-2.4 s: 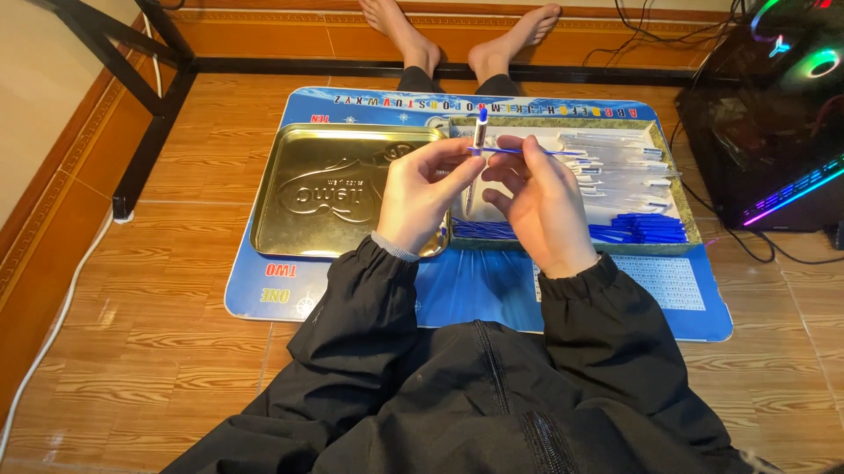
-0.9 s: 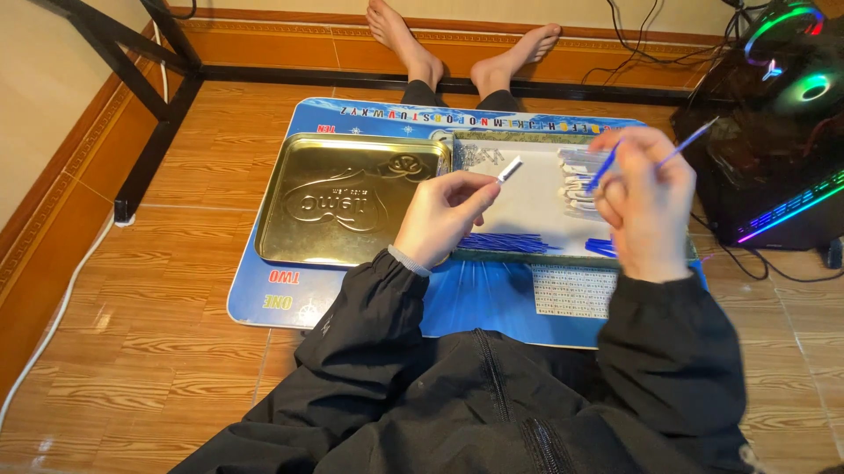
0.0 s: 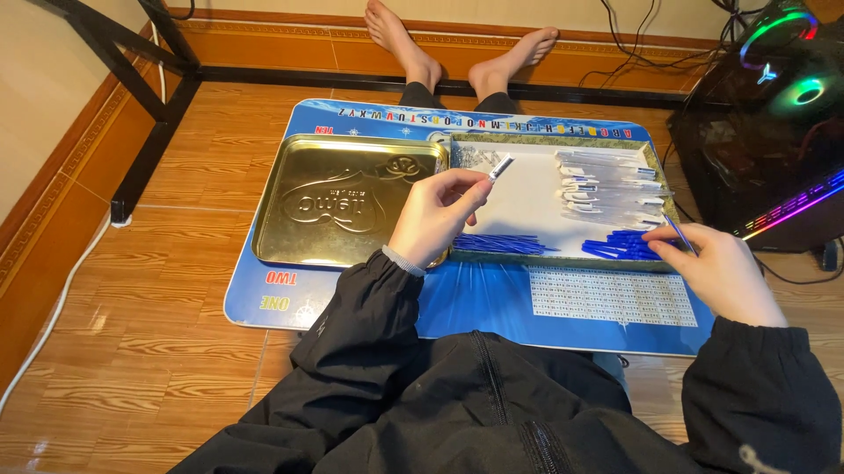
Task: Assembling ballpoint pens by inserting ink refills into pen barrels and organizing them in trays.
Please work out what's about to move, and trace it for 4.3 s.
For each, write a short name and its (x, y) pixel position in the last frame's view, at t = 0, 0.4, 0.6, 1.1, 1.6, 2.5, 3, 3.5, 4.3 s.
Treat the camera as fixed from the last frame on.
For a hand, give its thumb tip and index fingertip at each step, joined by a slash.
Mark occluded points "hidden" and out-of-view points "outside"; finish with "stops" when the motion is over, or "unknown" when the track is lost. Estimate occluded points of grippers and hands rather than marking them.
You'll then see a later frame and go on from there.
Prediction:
blue ink refill used as a poking tool: (679, 234) (680, 233) (681, 220) (625, 186) (630, 159) (619, 163) (620, 151) (530, 117) (565, 125)
clear pen barrel with white clip: (480, 191) (478, 191) (470, 199) (483, 195) (534, 173) (602, 174) hidden hidden hidden
blue ink refill: hidden hidden hidden (490, 205) (517, 180) (480, 178) (492, 182) (475, 184) (518, 201)
left hand: (487, 189)/(491, 185) (482, 184)/(490, 175) (479, 183)/(486, 161) (475, 173)/(476, 154) (490, 190)/(485, 181) (470, 188)/(480, 186) (485, 192)/(487, 185) (472, 190)/(472, 189) (499, 206)/(500, 205)
right hand: (658, 249)/(655, 243) (656, 252)/(659, 243) (649, 231)/(650, 227) (559, 200)/(552, 167) (558, 175)/(555, 154) (606, 177)/(607, 167) (592, 170)/(582, 159) (498, 137)/(494, 145) (540, 143)/(533, 155)

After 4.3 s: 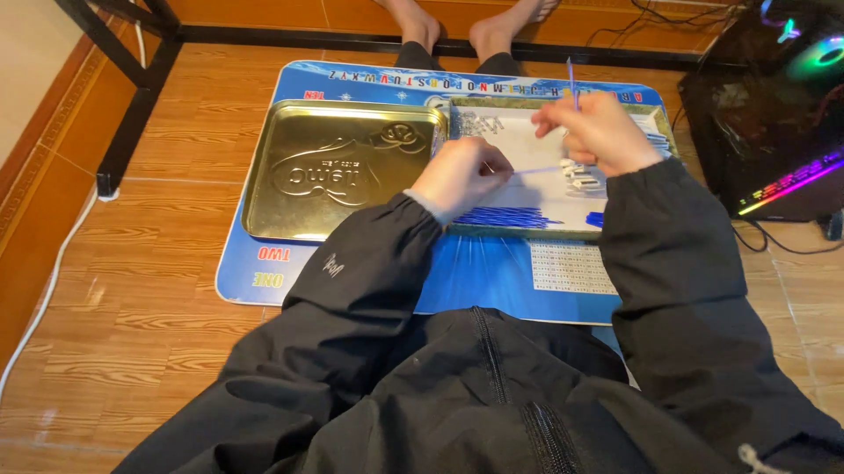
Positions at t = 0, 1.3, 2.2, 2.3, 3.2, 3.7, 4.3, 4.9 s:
blue ink refill used as a poking tool: (574, 87) (537, 144) (659, 44) (690, 49) (530, 156) (556, 133) (580, 129) (663, 184)
clear pen barrel with white clip: hidden (435, 164) (410, 134) (431, 152) (476, 136) (496, 152) (492, 154) (486, 168)
blue pen plunger: hidden hidden (378, 105) (403, 112) (434, 97) (489, 106) (537, 122) (603, 187)
left hand: (500, 178)/(501, 176) (435, 187)/(435, 173) (396, 112)/(387, 84) (396, 86)/(410, 84) (465, 109)/(459, 98) (513, 144)/(500, 123) (521, 155)/(505, 137) (500, 159)/(510, 154)
right hand: (545, 108)/(537, 122) (522, 156)/(508, 166) (630, 47)/(576, 71) (684, 20)/(601, 46) (511, 131)/(484, 123) (552, 115)/(517, 127) (553, 121)/(533, 116) (637, 191)/(635, 175)

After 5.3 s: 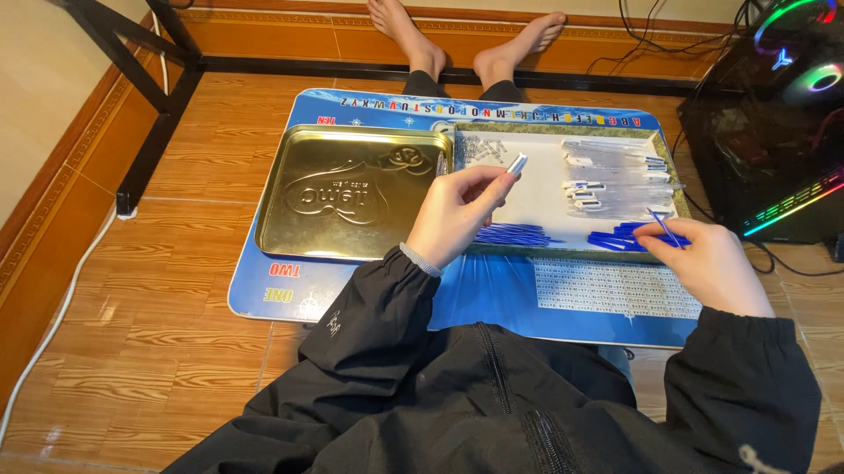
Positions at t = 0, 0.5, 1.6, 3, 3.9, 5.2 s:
blue ink refill used as a poking tool: (667, 230) (684, 228) (749, 83) (591, 157) (482, 131) hidden
clear pen barrel with white clip: (494, 188) (494, 185) (700, 90) hidden hidden hidden
left hand: (509, 183)/(518, 184) (502, 175)/(513, 175) (498, 187)/(507, 184) (501, 181)/(500, 182) (496, 228)/(496, 229) (435, 200)/(433, 191)
right hand: (647, 244)/(646, 238) (658, 236)/(663, 232) (697, 87)/(688, 88) (571, 165)/(554, 148) (470, 148)/(473, 160) unknown

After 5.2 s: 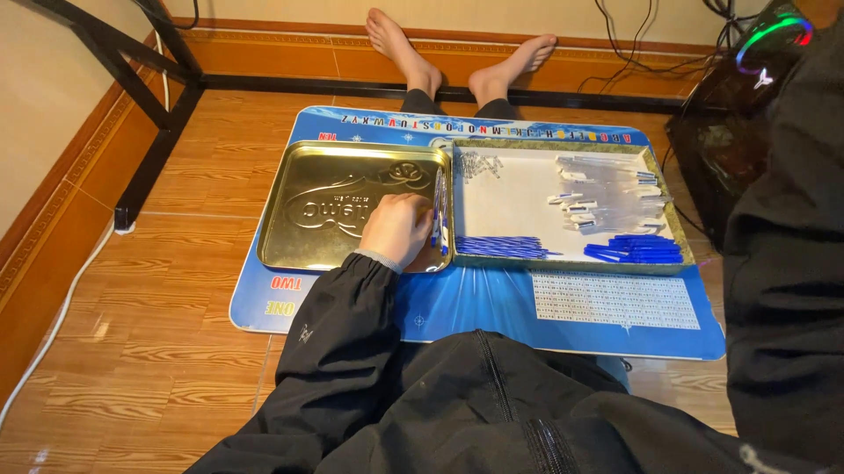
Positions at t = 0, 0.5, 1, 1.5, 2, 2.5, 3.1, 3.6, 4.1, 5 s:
blue ink refill used as a poking tool: hidden hidden (721, 65) (619, 176) (549, 173) (525, 192) (546, 174) (551, 174) (568, 173) (615, 215)
clear pen barrel with white clip: (438, 195) (438, 195) (429, 191) (420, 204) (456, 174) (476, 174) (489, 190) (479, 187) (485, 199) (470, 211)
blue pen plunger: hidden hidden hidden hidden (443, 124) (444, 137) (486, 145) (507, 161) (518, 175) hidden
left hand: (431, 217)/(429, 209) (438, 223)/(432, 212) (426, 216)/(422, 217) (406, 222)/(392, 219) (457, 143)/(450, 142) (470, 152)/(460, 155) (506, 181)/(494, 162) (502, 191)/(485, 178) (508, 204)/(493, 190) (480, 180)/(494, 187)

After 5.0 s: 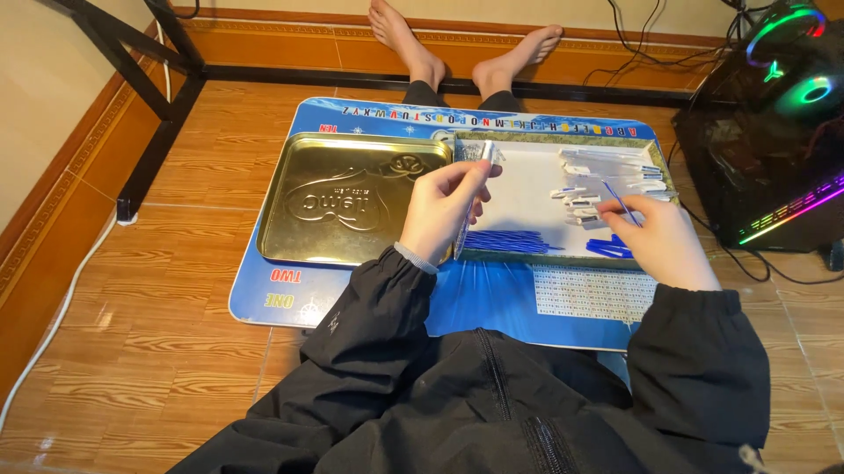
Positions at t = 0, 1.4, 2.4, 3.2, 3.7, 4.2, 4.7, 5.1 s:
blue ink refill used as a poking tool: (621, 204) (653, 220) (606, 179) (685, 119) (632, 167) (639, 173) (672, 165) (643, 180)
clear pen barrel with white clip: (473, 199) (448, 185) (516, 170) (632, 115) (606, 167) (606, 170) (629, 170) (614, 194)
blue ink refill: hidden hidden (514, 171) (504, 188) (496, 182) stops
left hand: (484, 166)/(498, 174) (440, 151)/(452, 140) (475, 171)/(469, 161) (493, 199)/(500, 196) (488, 192)/(493, 191) stops
right hand: (609, 217)/(606, 214) (645, 243)/(643, 237) (577, 193)/(555, 176) (632, 123)/(626, 117) (618, 182)/(614, 172) (629, 183)/(626, 172) (657, 173)/(652, 165) (637, 203)/(638, 196)

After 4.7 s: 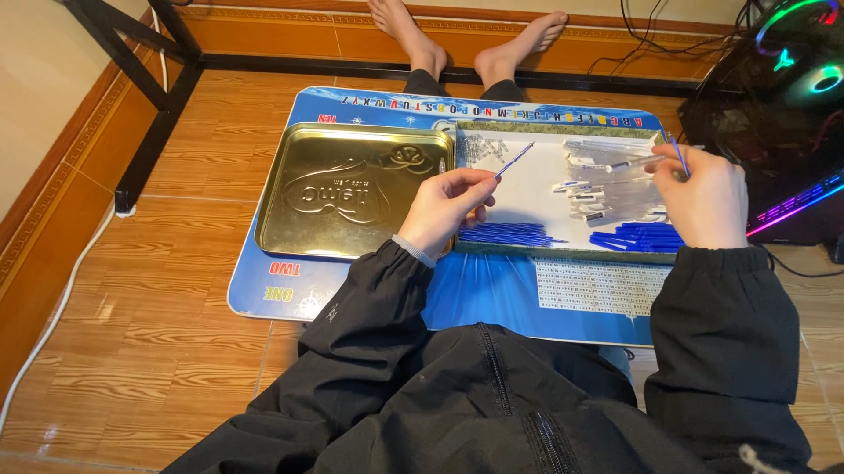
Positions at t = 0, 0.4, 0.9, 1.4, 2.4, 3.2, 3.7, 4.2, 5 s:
blue ink refill used as a poking tool: (681, 158) (650, 173) (649, 152) (572, 124) (487, 134) (485, 136) (532, 155) (562, 189) (521, 209)
clear pen barrel with white clip: (636, 163) (619, 188) hidden hidden hidden hidden hidden hidden hidden
blue ink refill: (498, 175) (500, 176) (505, 182) (501, 184) (501, 185) (499, 186) (480, 174) (532, 208) hidden
left hand: (490, 186)/(496, 184) (492, 189)/(497, 184) (495, 191)/(500, 187) (501, 191)/(501, 188) (500, 188)/(500, 187) (500, 185)/(498, 180) (485, 172)/(479, 168) (462, 164)/(460, 163) (466, 171)/(464, 169)
right hand: (664, 167)/(659, 159) (644, 197)/(644, 190) (619, 175)/(613, 161) (530, 129)/(520, 127) (465, 155)/(464, 153) (476, 153)/(469, 163) (501, 180)/(492, 174) (547, 216)/(542, 211) (516, 224)/(514, 223)

